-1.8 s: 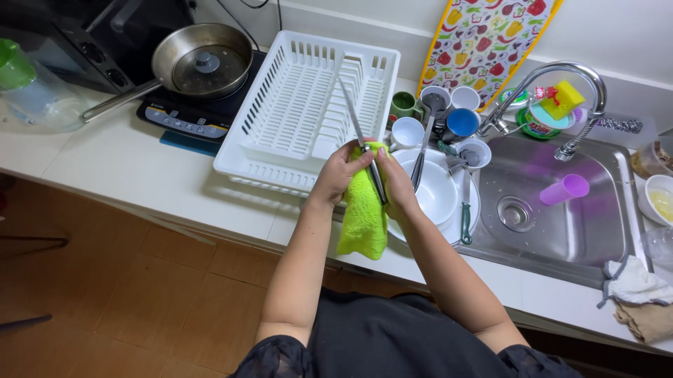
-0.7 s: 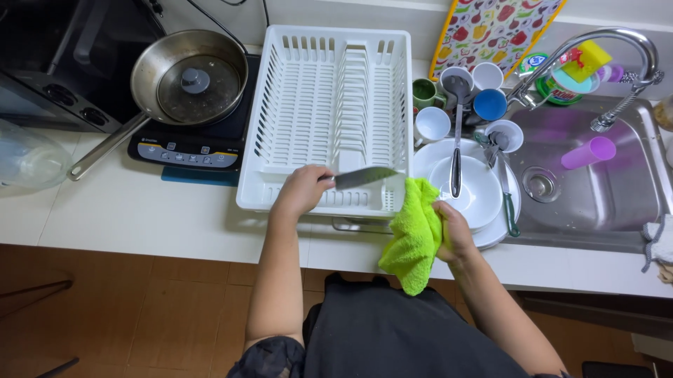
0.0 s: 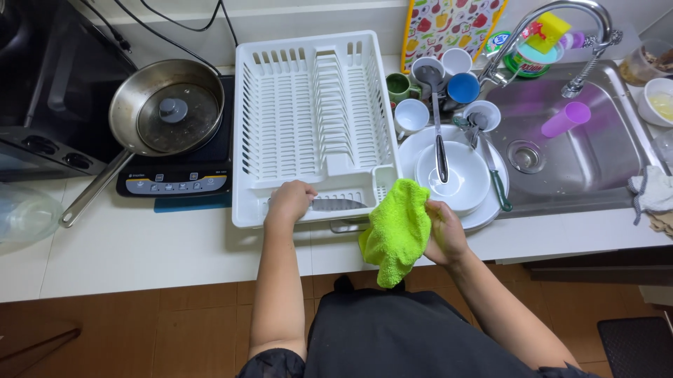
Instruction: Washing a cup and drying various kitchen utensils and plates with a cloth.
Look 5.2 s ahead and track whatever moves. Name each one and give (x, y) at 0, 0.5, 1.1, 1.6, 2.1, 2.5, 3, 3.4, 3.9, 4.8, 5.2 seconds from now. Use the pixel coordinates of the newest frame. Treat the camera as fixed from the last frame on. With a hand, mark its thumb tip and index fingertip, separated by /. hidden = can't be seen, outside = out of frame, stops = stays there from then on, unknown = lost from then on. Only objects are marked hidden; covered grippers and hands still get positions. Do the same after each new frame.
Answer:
lime green cloth: (396, 231) (483, 228) (637, 200) (651, 133) (608, 163) (619, 160) outside outside (643, 173) (636, 168) (617, 167)
black slotted serving spoon: (436, 121) (436, 121) (458, 111) (592, 110) (616, 169) (631, 175) (664, 173) outside (659, 175) outside outside
left hand: (312, 196)/(314, 197) (449, 163)/(443, 163) (461, 154)/(450, 135) (566, 177)/(568, 174) (581, 221)/(580, 228) (592, 220)/(575, 231) (642, 221)/(633, 217) outside/(663, 216) (645, 218)/(634, 202) (622, 233)/(625, 215) (621, 230)/(620, 214)
right hand: (430, 200)/(399, 196) (540, 210)/(524, 209) outside/(665, 167) outside (629, 136)/(670, 110) (637, 137)/outside outside outside (654, 149)/(654, 138) (671, 116)/(663, 109) outside/(664, 117)

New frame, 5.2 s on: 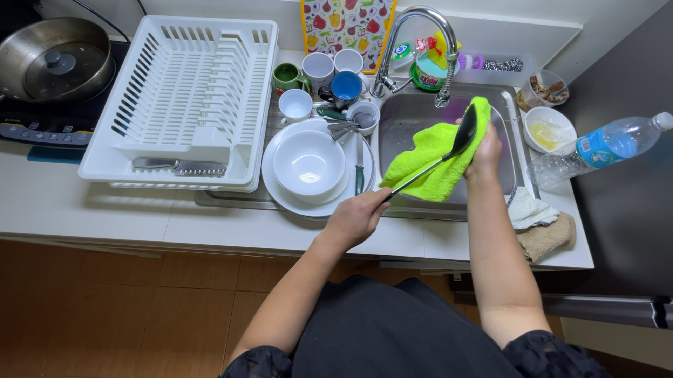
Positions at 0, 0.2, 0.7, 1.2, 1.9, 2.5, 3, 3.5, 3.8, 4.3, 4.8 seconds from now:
lime green cloth: (436, 160) (435, 160) (453, 162) (423, 145) (230, 195) (196, 210) (194, 157) (184, 172) (190, 192) (290, 205) (335, 214)
black slotted serving spoon: (433, 165) (438, 145) (466, 147) (449, 93) (202, 127) (92, 116) (184, 122) (196, 160) stops
left hand: (387, 206)/(390, 192) (403, 194)/(400, 186) (440, 193)/(449, 211) (407, 170)/(406, 172) (205, 187)/(206, 167) (110, 144)/(117, 142) (145, 126)/(149, 124) (164, 134)/(172, 135) (174, 178)/(191, 162) (249, 182)/(257, 178) (295, 186)/(289, 186)
right hand: (485, 115)/(472, 114) (483, 127)/(460, 123) (487, 124)/(473, 128) (416, 150)/(420, 131) (230, 209)/(222, 179) (183, 206)/(183, 179) (213, 117)/(209, 111) (219, 147)/(206, 136) (227, 165)/(215, 155) (318, 209)/(325, 192) (399, 218)/(399, 214)

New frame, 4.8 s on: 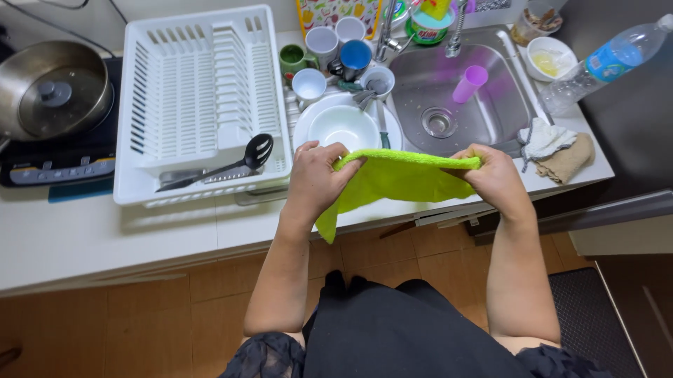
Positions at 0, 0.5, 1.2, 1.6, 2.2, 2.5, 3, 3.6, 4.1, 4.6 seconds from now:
lime green cloth: (397, 176) (438, 145) (504, 99) (487, 109) (455, 117) (451, 120) (436, 116) (456, 96) (454, 108) (445, 111)
steel tablespoon: hidden hidden hidden hidden hidden (379, 81) (373, 77) (449, 96) (454, 106) (455, 107)
left hand: (363, 156)/(353, 159) (409, 131)/(417, 105) (463, 99)/(450, 95) (469, 88)/(460, 80) (398, 83)/(389, 75) (380, 94)/(376, 92) (357, 84)/(359, 84) (450, 119)/(454, 121) (461, 129)/(468, 135) (456, 122)/(459, 128)
right hand: (454, 167)/(452, 164) (466, 115)/(464, 98) (529, 82)/(519, 60) (507, 110)/(496, 97) (467, 101)/(465, 99) (460, 99)/(465, 91) (458, 96)/(449, 84) (472, 91)/(503, 57) (489, 71)/(453, 83) (463, 83)/(450, 86)

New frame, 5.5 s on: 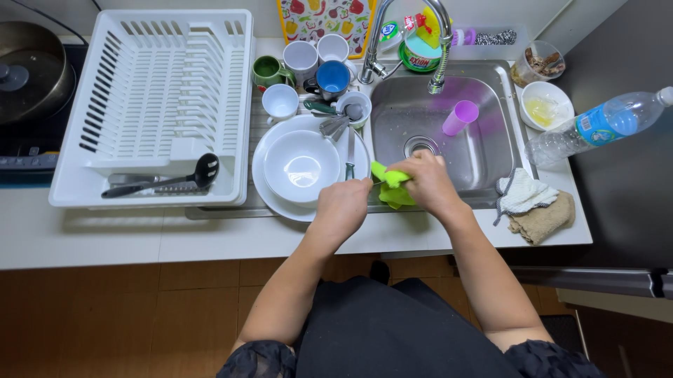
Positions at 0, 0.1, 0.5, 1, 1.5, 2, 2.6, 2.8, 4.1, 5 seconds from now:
lime green cloth: (392, 185) (396, 186) (403, 193) (403, 229) (376, 314) (198, 305) (168, 275) (169, 278) (406, 202) (408, 160)
steel tablespoon: (376, 182) (380, 181) (390, 179) (422, 220) (378, 280) (184, 250) (168, 175) (195, 179) hidden hidden
left hand: (359, 192)/(363, 192) (356, 194)/(366, 190) (368, 198)/(374, 204) (404, 244)/(407, 254) (366, 281)/(354, 260) (164, 241)/(174, 233) (160, 172)/(164, 170) (190, 178)/(191, 178) (374, 154)/(371, 154) (340, 112)/(337, 111)
right hand: (403, 182)/(390, 172) (411, 175)/(399, 163) (429, 174)/(424, 170) (426, 224)/(416, 224) (378, 279)/(372, 271) (188, 281)/(195, 276) (175, 257)/(180, 252) (179, 260)/(185, 254) (433, 183)/(422, 180) (436, 144)/(426, 133)

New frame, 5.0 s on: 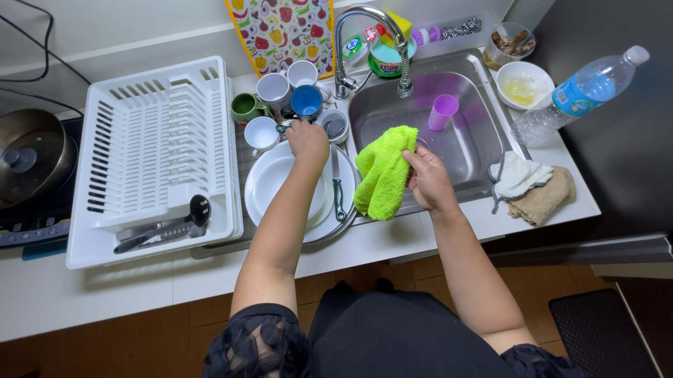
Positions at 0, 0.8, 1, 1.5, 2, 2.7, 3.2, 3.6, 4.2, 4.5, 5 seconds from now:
lime green cloth: (384, 171) (403, 171) (405, 170) (391, 174) (402, 192) (398, 204) (370, 239) (366, 259) (204, 313) (188, 310) (186, 294)
steel tablespoon: (313, 126) (389, 162) (400, 180) (395, 166) (390, 186) (375, 200) (371, 206) (369, 227) (169, 261) (83, 231) (167, 231)
left hand: (316, 133)/(315, 133) (385, 179)/(389, 182) (398, 184)/(400, 184) (398, 186)/(399, 188) (382, 196)/(381, 197) (359, 209)/(362, 212) (365, 226)/(368, 241) (347, 250)/(346, 252) (143, 259)/(148, 252) (76, 229)/(82, 220) (172, 227)/(175, 225)
right hand: (407, 151)/(396, 142) (410, 160)/(406, 142) (410, 152)/(421, 121) (402, 154)/(401, 144) (406, 167)/(403, 162) (403, 183)/(400, 169) (380, 215)/(367, 210) (371, 232)/(364, 225) (203, 299)/(200, 278) (190, 282)/(196, 264) (199, 281)/(200, 267)

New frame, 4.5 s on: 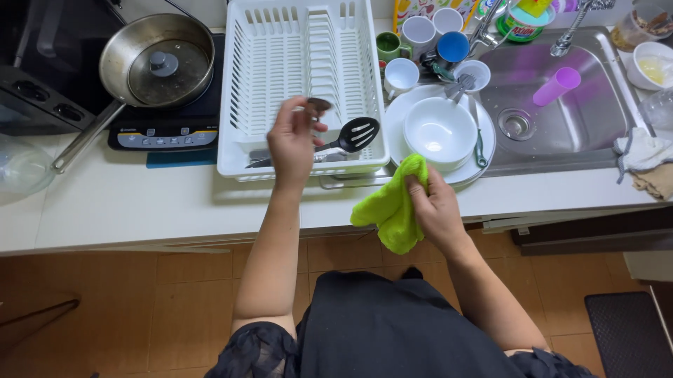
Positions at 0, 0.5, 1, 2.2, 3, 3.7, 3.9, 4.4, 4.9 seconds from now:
lime green cloth: (394, 208) (376, 198) (413, 198) (599, 136) (568, 133) (569, 130) (557, 140) (591, 132) (585, 149)
steel tablespoon: (310, 111) (325, 146) hidden hidden hidden hidden hidden hidden hidden
steel fork: hidden hidden hidden (465, 80) (556, 129) (591, 129) (589, 141) (570, 117) (592, 126)
left hand: (307, 107)/(311, 100) (333, 141)/(332, 141) (413, 181)/(413, 171) (463, 95)/(459, 96) (543, 154)/(544, 154) (585, 149)/(577, 155) (588, 155)/(578, 159) (566, 133)/(564, 138) (576, 128)/(566, 138)
right hand: (409, 178)/(404, 164) (399, 184)/(391, 173) (451, 172)/(439, 161) (641, 104)/(603, 102) (610, 119)/(592, 110) (587, 118)/(595, 97) (585, 117)/(595, 96) (616, 109)/(597, 101) (601, 125)/(585, 124)

